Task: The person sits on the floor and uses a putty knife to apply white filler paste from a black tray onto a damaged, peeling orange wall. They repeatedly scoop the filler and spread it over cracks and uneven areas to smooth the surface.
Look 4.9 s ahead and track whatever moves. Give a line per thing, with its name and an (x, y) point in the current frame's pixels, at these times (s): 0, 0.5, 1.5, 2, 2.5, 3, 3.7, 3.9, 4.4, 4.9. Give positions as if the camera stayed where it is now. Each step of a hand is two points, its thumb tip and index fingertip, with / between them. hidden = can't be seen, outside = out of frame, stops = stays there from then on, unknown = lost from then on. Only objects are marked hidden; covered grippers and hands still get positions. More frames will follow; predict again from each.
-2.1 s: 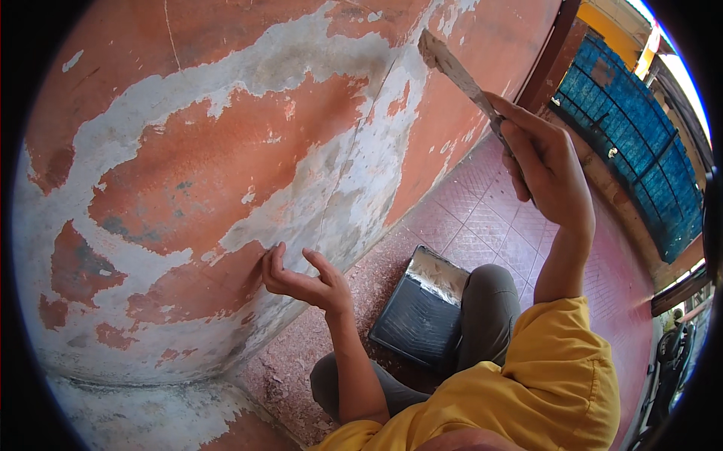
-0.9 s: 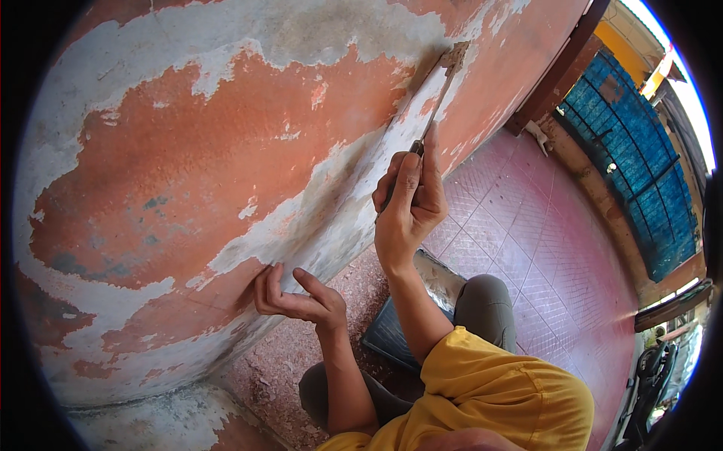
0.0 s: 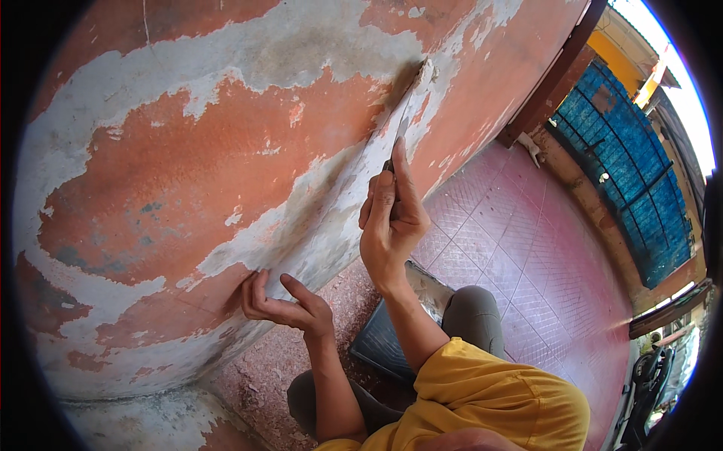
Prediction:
metal putty knife with black handle: (399, 135) (432, 160) (482, 155) (425, 143) (472, 130) (465, 113) (488, 121) (478, 109) (473, 117) (471, 116)
right hand: (381, 178)/(399, 143) (444, 210)/(441, 174) (495, 180)/(479, 149) (415, 190)/(426, 154) (485, 158)/(472, 139) (479, 139)/(467, 118) (506, 157)/(493, 129) (502, 151)/(488, 119) (497, 163)/(483, 127) (494, 160)/(482, 127)

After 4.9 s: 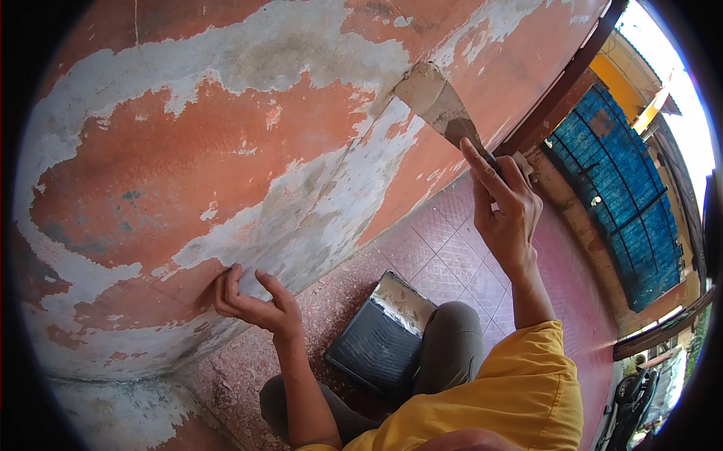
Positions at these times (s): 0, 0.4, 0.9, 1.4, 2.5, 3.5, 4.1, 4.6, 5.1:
metal putty knife with black handle: (458, 130) (461, 121) (470, 144) (468, 113) (459, 150) (400, 193) (429, 155) stops
right hand: (478, 176)/(467, 141) (482, 168)/(471, 134) (497, 189)/(482, 156) (492, 162)/(477, 126) (470, 196)/(463, 159) (395, 233)/(399, 194) (443, 187)/(428, 165) (436, 177)/(422, 156) (448, 179)/(431, 156)

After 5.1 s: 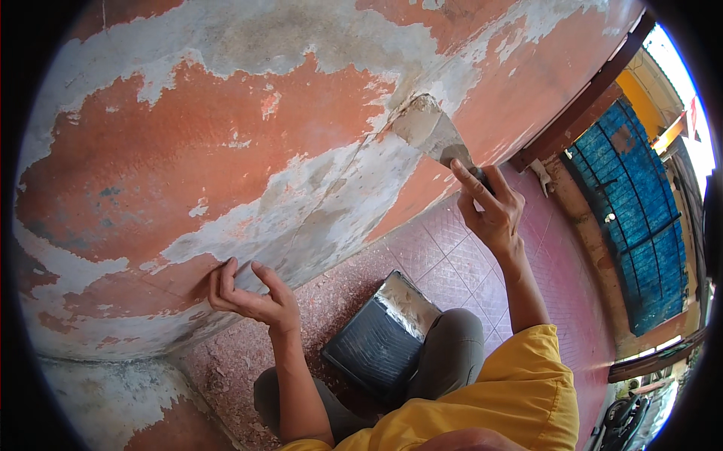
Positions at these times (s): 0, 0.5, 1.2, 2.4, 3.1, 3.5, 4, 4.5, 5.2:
metal putty knife with black handle: (452, 152) (466, 145) (469, 146) (453, 173) (468, 155) (421, 189) (469, 153) (450, 182) (482, 151)
right hand: (469, 185)/(454, 160) (481, 186)/(467, 156) (481, 185)/(473, 155) (470, 216)/(463, 182) (480, 199)/(474, 155) (432, 249)/(424, 204) (484, 205)/(475, 162) (464, 245)/(456, 202) (488, 206)/(485, 168)

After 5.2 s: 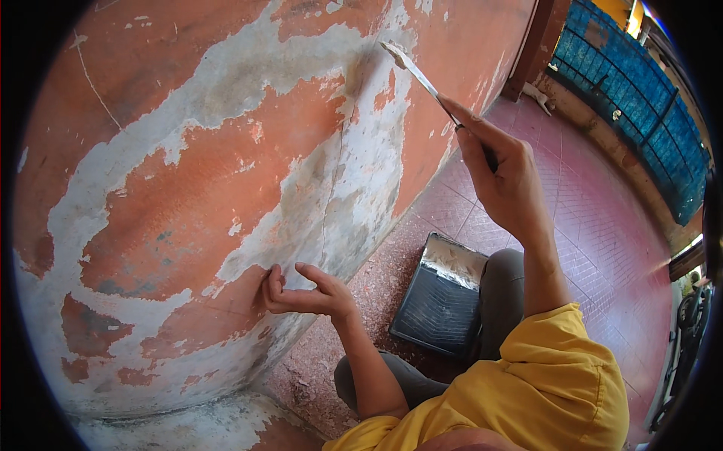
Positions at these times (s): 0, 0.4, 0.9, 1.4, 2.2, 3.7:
metal putty knife with black handle: (437, 96) (397, 151) (428, 89) (420, 137) (449, 63) (463, 248)
left hand: (296, 266)/(274, 268) (294, 265)/(275, 270) (294, 268)/(272, 270) (293, 267)/(271, 270) (294, 267)/(271, 269) (322, 265)/(319, 261)
right hand: (463, 139)/(447, 109) (423, 197)/(409, 151) (453, 133)/(437, 95) (452, 176)/(429, 140) (474, 108)/(458, 76) (473, 255)/(465, 260)

